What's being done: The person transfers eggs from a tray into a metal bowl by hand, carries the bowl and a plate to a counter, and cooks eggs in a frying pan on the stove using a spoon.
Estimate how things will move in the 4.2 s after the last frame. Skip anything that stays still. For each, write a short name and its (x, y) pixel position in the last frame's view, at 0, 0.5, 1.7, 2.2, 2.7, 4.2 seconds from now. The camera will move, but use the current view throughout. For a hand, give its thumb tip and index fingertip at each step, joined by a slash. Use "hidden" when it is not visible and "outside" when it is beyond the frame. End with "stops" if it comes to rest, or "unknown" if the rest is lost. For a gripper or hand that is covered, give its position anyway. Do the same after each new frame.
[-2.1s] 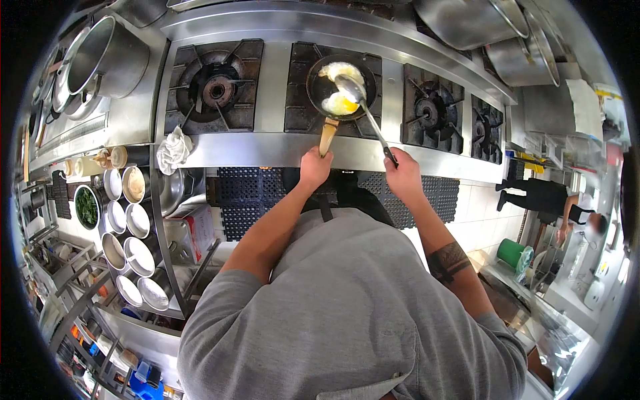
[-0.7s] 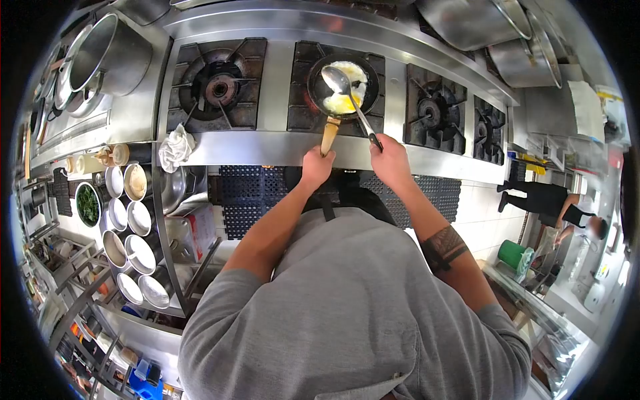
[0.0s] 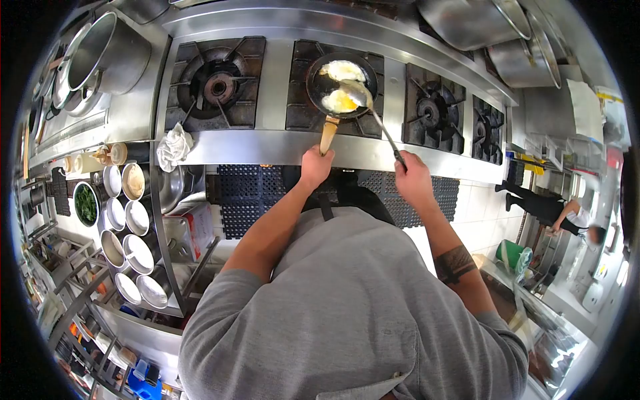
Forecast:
long metal serving spoon: (377, 120) (355, 105) (351, 102) (359, 125) (366, 109) (354, 103)
right hand: (399, 160)/(401, 151) (371, 140)/(373, 133) (368, 136)/(371, 131) (376, 155)/(373, 155) (385, 146)/(386, 136) (371, 137)/(372, 135)

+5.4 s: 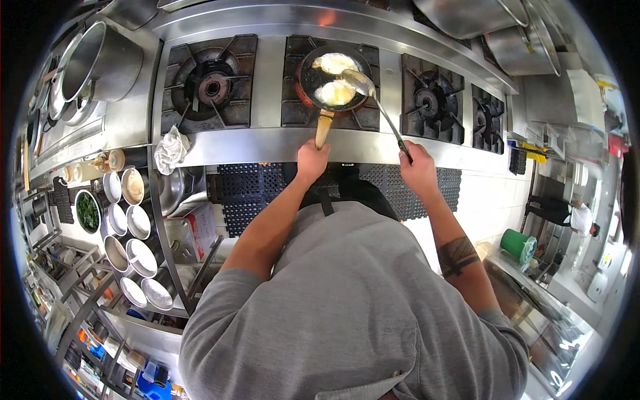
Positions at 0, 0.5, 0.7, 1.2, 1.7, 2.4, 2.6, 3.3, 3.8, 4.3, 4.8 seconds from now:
long metal serving spoon: (382, 111) (348, 100) (343, 100) (336, 118) (376, 114) (343, 100) (338, 103) (368, 115) (351, 103) (335, 115) (368, 91)
right hand: (401, 150)/(403, 140) (364, 131)/(365, 127) (357, 131)/(359, 129) (353, 142)/(350, 144) (392, 151)/(392, 146) (354, 130)/(357, 128) (350, 134)/(350, 135) (381, 151)/(380, 149) (366, 135)/(367, 128) (346, 140)/(345, 144) (379, 123)/(381, 118)

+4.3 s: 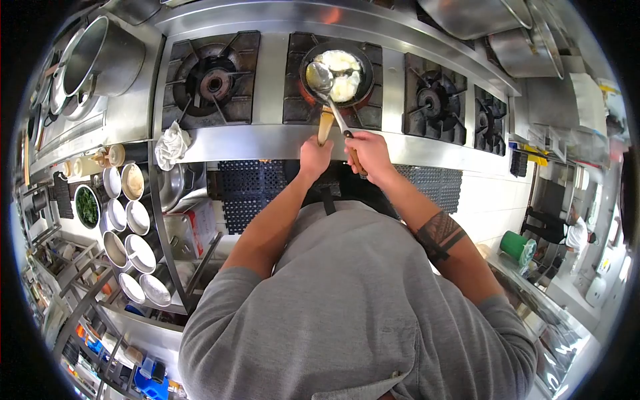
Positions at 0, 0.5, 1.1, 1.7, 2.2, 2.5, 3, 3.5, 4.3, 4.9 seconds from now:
long metal serving spoon: (337, 113) (371, 89) (345, 99) (337, 109) (354, 101) (372, 87) (343, 101) (336, 114) (348, 100) (337, 117)
right hand: (348, 138)/(347, 142) (382, 122)/(384, 117) (360, 131)/(361, 129) (346, 139)/(345, 143) (360, 127)/(359, 127) (382, 119)/(386, 114) (356, 133)/(358, 130) (348, 140)/(346, 143) (363, 132)/(366, 125) (348, 140)/(346, 144)

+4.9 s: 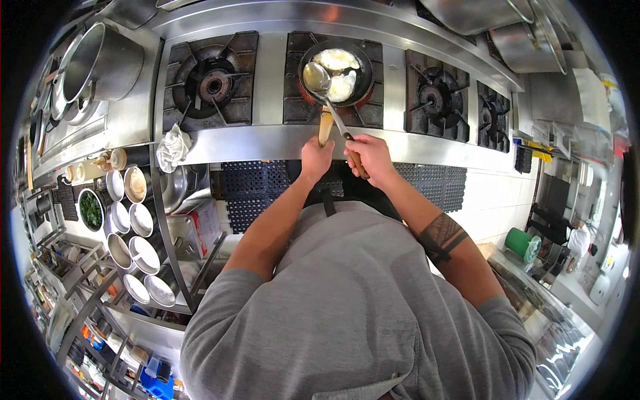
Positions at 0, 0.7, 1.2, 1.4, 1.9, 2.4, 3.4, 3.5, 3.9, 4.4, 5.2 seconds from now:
long metal serving spoon: (336, 116) (380, 82) (380, 74) (386, 70) (400, 86) (395, 87) (390, 98) (393, 95) (401, 89) (402, 95) (383, 76)
right hand: (347, 140)/(346, 143) (397, 117)/(400, 106) (406, 101)/(406, 93) (414, 93)/(415, 84) (430, 100)/(424, 95) (418, 89)/(422, 90) (416, 107)/(414, 106) (426, 113)/(423, 110) (433, 123)/(431, 108) (429, 141)/(433, 128) (417, 99)/(412, 88)

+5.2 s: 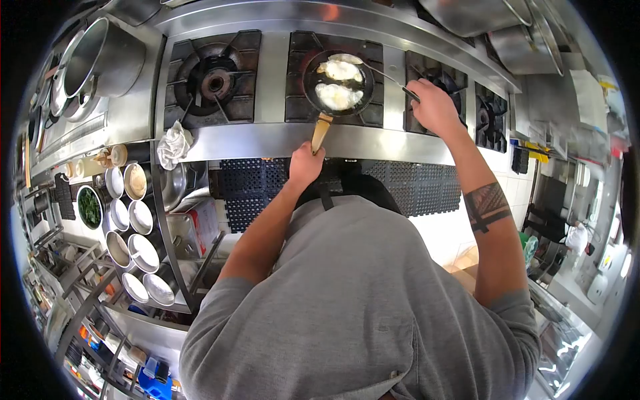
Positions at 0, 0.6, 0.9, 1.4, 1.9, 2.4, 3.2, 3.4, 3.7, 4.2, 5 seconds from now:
long metal serving spoon: (385, 76) (396, 92) (389, 114) (382, 115) (349, 120) (362, 120) (354, 116) (369, 113) (388, 109) (363, 115) (362, 116)
left hand: (321, 145)/(313, 149) (325, 139)/(315, 142) (322, 139)/(312, 142) (304, 170)/(304, 162) (330, 135)/(318, 133) (328, 135)/(320, 136) (329, 135)/(319, 136) (325, 135)/(314, 136) (297, 148)/(293, 161) (315, 171)/(313, 169) (326, 138)/(319, 141)
right hand: (418, 98)/(412, 87) (417, 131)/(422, 118) (402, 154)/(408, 144) (398, 154)/(403, 143) (366, 159)/(367, 154) (380, 152)/(382, 142) (369, 139)/(367, 143) (381, 139)/(378, 139) (402, 143)/(404, 130) (382, 151)/(383, 137) (385, 146)/(386, 141)

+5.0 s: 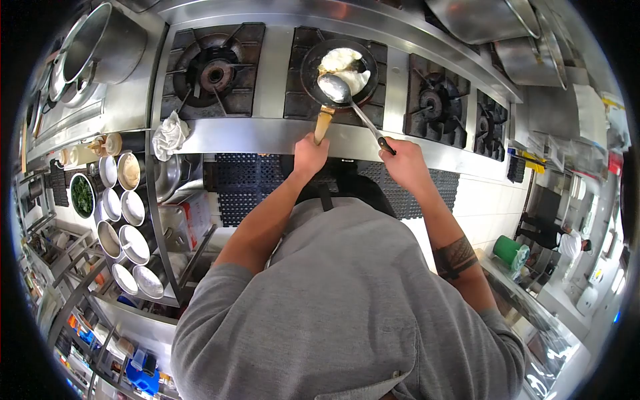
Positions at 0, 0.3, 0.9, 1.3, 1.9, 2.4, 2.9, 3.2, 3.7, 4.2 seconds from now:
long metal serving spoon: (363, 117) (352, 115) (371, 113) (397, 103) (394, 105) (376, 108) (433, 101) (429, 95) (425, 91) (425, 91)
left hand: (324, 137)/(317, 140) (324, 137)/(317, 140) (300, 148)/(293, 155) (305, 167)/(304, 166) (323, 162)/(322, 155) (335, 161)/(333, 159) (329, 180)/(320, 174) (291, 257)/(284, 253) (257, 267)/(259, 268) (252, 295)/(254, 297)
right hand: (384, 149)/(386, 144) (365, 144)/(368, 150) (383, 149)/(382, 142) (405, 150)/(411, 136) (401, 153)/(408, 139) (381, 144)/(386, 133) (421, 134)/(423, 129) (421, 123)/(424, 119) (365, 91)/(372, 76) outside

